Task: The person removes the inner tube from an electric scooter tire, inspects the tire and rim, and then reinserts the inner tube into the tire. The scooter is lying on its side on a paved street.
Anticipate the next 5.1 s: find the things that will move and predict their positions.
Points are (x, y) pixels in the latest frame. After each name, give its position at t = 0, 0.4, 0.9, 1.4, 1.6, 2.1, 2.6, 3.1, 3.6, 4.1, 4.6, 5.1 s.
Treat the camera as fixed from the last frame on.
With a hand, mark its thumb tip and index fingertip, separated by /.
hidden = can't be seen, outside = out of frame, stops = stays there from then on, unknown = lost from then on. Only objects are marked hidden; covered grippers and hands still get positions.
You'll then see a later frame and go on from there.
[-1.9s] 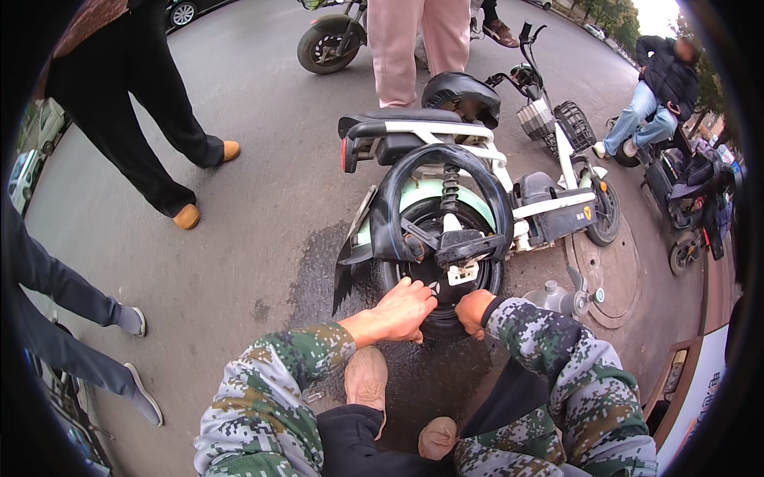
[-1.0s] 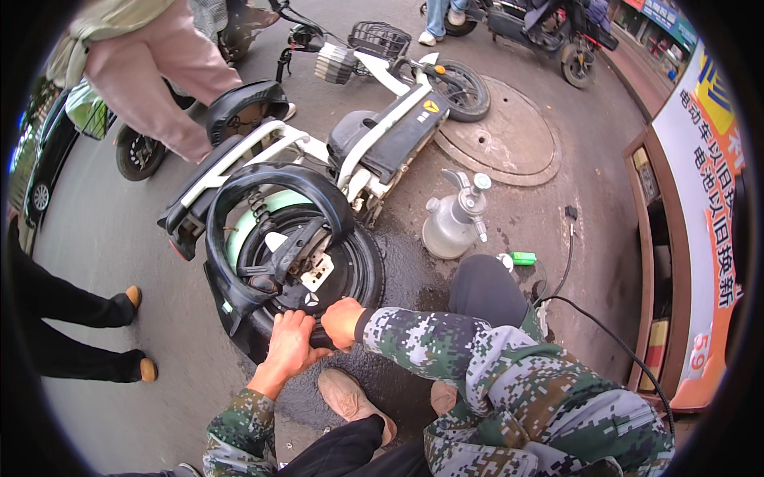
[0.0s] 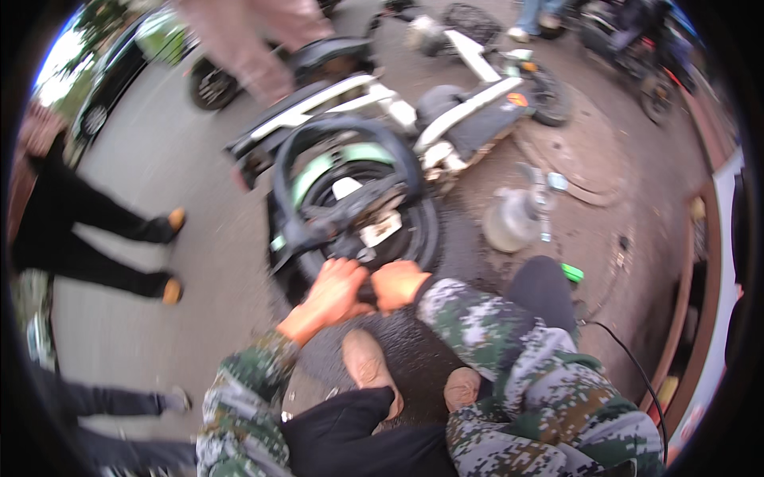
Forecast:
right hand: (389, 314)/(390, 297) (394, 315)/(395, 296) (407, 312)/(408, 293) (439, 291)/(434, 280) (414, 312)/(412, 291) (438, 290)/(431, 278) (393, 318)/(392, 295) (431, 303)/(427, 291) (388, 322)/(388, 301) (445, 278)/(439, 269) (387, 322)/(389, 292) (450, 295)/(446, 273)

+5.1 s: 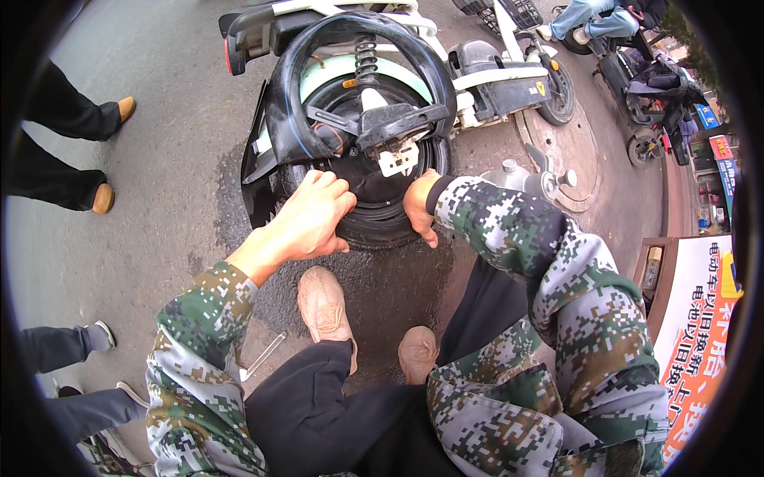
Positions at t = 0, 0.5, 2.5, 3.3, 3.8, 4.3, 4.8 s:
right hand: (437, 248)/(430, 224) (385, 259)/(389, 238) (368, 264)/(373, 236) (415, 257)/(410, 232) (381, 262)/(388, 234) (426, 254)/(419, 226) (398, 260)/(397, 228)

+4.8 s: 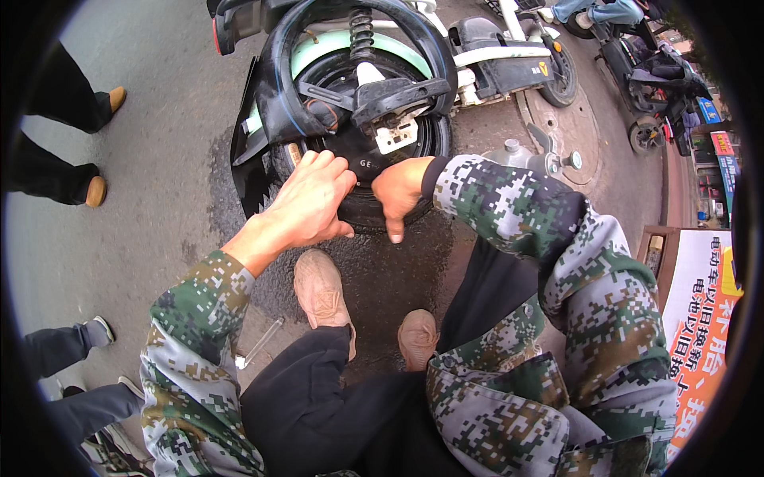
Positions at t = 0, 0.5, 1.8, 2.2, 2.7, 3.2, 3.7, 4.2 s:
right hand: (397, 242)/(396, 209) (395, 238)/(395, 210) (442, 221)/(435, 205) (389, 243)/(389, 211) (430, 179)/(432, 179) (381, 239)/(380, 212) (422, 202)/(422, 190) (382, 242)/(383, 211)

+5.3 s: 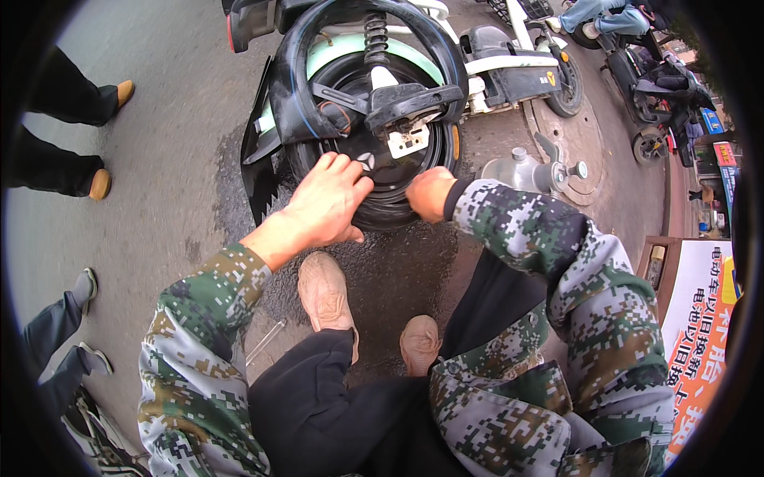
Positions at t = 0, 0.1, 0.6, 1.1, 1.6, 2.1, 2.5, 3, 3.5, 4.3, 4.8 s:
right hand: (429, 218)/(423, 206) (440, 211)/(434, 198) (372, 248)/(379, 217) (447, 215)/(440, 203) (383, 245)/(395, 221) (444, 219)/(441, 200) (382, 246)/(391, 220) (447, 198)/(442, 189) (369, 247)/(373, 226) (405, 245)/(397, 226) (374, 247)/(374, 223)

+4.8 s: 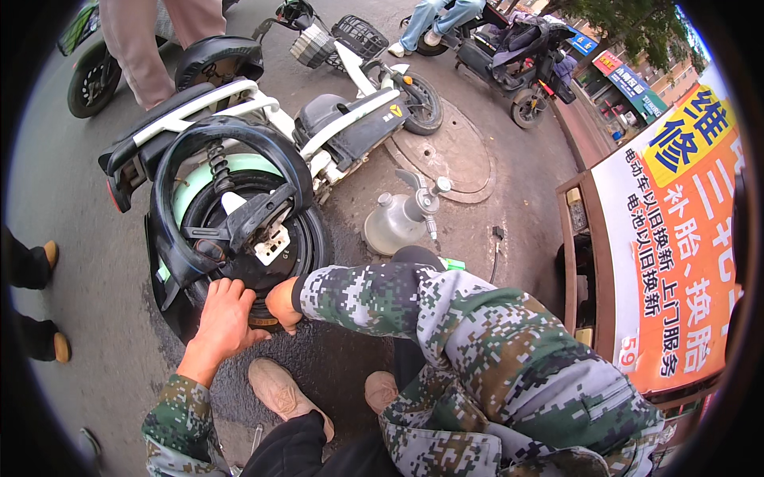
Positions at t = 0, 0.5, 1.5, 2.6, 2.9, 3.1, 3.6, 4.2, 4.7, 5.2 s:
left hand: (264, 339)/(253, 303) (257, 339)/(250, 306) (263, 337)/(252, 307) (264, 336)/(253, 308) (265, 337)/(253, 306) (264, 337)/(253, 306) (282, 333)/(269, 305) (285, 331)/(277, 305) (283, 330)/(276, 303) (256, 351)/(240, 348)
right hand: (297, 336)/(289, 315) (300, 330)/(294, 314) (287, 343)/(282, 317) (343, 289)/(332, 277) (307, 296)/(312, 279) (320, 246)/(339, 236) (319, 248)/(312, 256) (354, 227)/(348, 251) (335, 228)/(318, 245) (324, 243)/(315, 251)

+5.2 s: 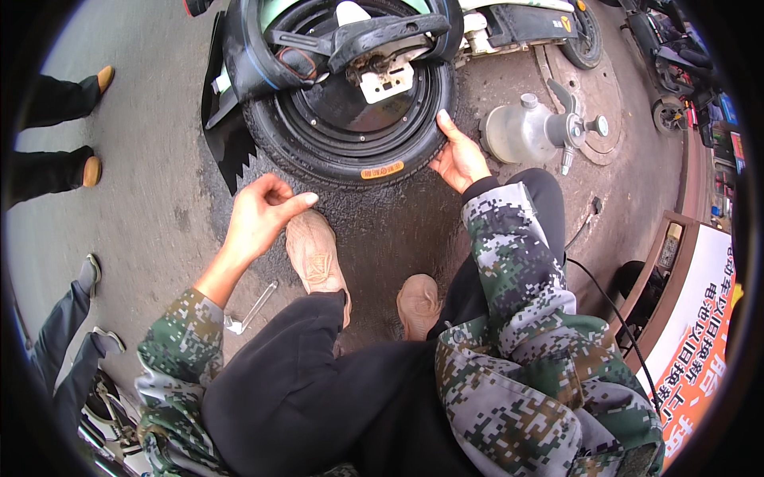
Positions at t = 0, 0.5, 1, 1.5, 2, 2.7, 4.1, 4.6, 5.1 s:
left hand: (309, 204)/(291, 194) (306, 161)/(312, 158) (336, 163)/(347, 161) (333, 165)/(352, 166) (332, 169)/(354, 172) (343, 161)/(366, 165) stops
right hand: (442, 112)/(424, 117) (420, 142)/(404, 148) (445, 126)/(420, 147) (481, 114)/(436, 125) (462, 79)/(444, 80) (451, 91)/(448, 89) (453, 89)/(454, 84) stops

